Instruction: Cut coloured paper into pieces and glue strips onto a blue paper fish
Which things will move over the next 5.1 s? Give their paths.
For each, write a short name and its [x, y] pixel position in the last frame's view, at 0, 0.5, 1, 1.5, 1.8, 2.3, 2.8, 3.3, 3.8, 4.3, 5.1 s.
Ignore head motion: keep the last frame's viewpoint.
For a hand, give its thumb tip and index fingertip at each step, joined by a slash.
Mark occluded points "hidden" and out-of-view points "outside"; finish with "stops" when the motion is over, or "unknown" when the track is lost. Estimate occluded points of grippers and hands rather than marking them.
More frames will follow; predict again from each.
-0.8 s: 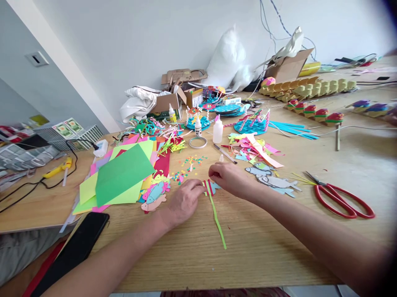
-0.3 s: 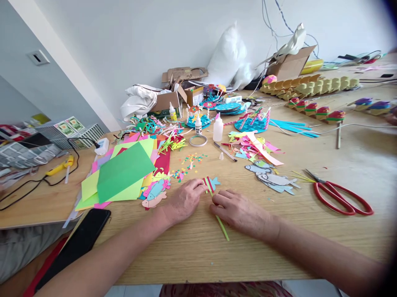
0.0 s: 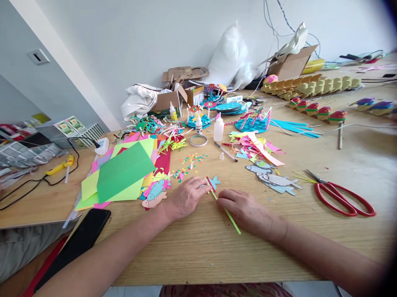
light green paper strip: [226, 210] [231, 210] [231, 208] [247, 195] [257, 197] [223, 192] [217, 182] [212, 184] stops
left hand: [201, 193]/[214, 189] [205, 197]/[214, 194] [205, 196]/[214, 194] [205, 197]/[213, 194] [202, 194]/[214, 190] [224, 186]/[217, 194] [218, 177]/[207, 178] [208, 175]/[206, 177] stops
right hand: [224, 207]/[221, 210] [227, 205]/[219, 207] [226, 199]/[222, 204] [236, 188]/[234, 194] [242, 189]/[239, 194] [232, 197]/[226, 197] [228, 187]/[224, 190] [223, 193]/[220, 194] stops

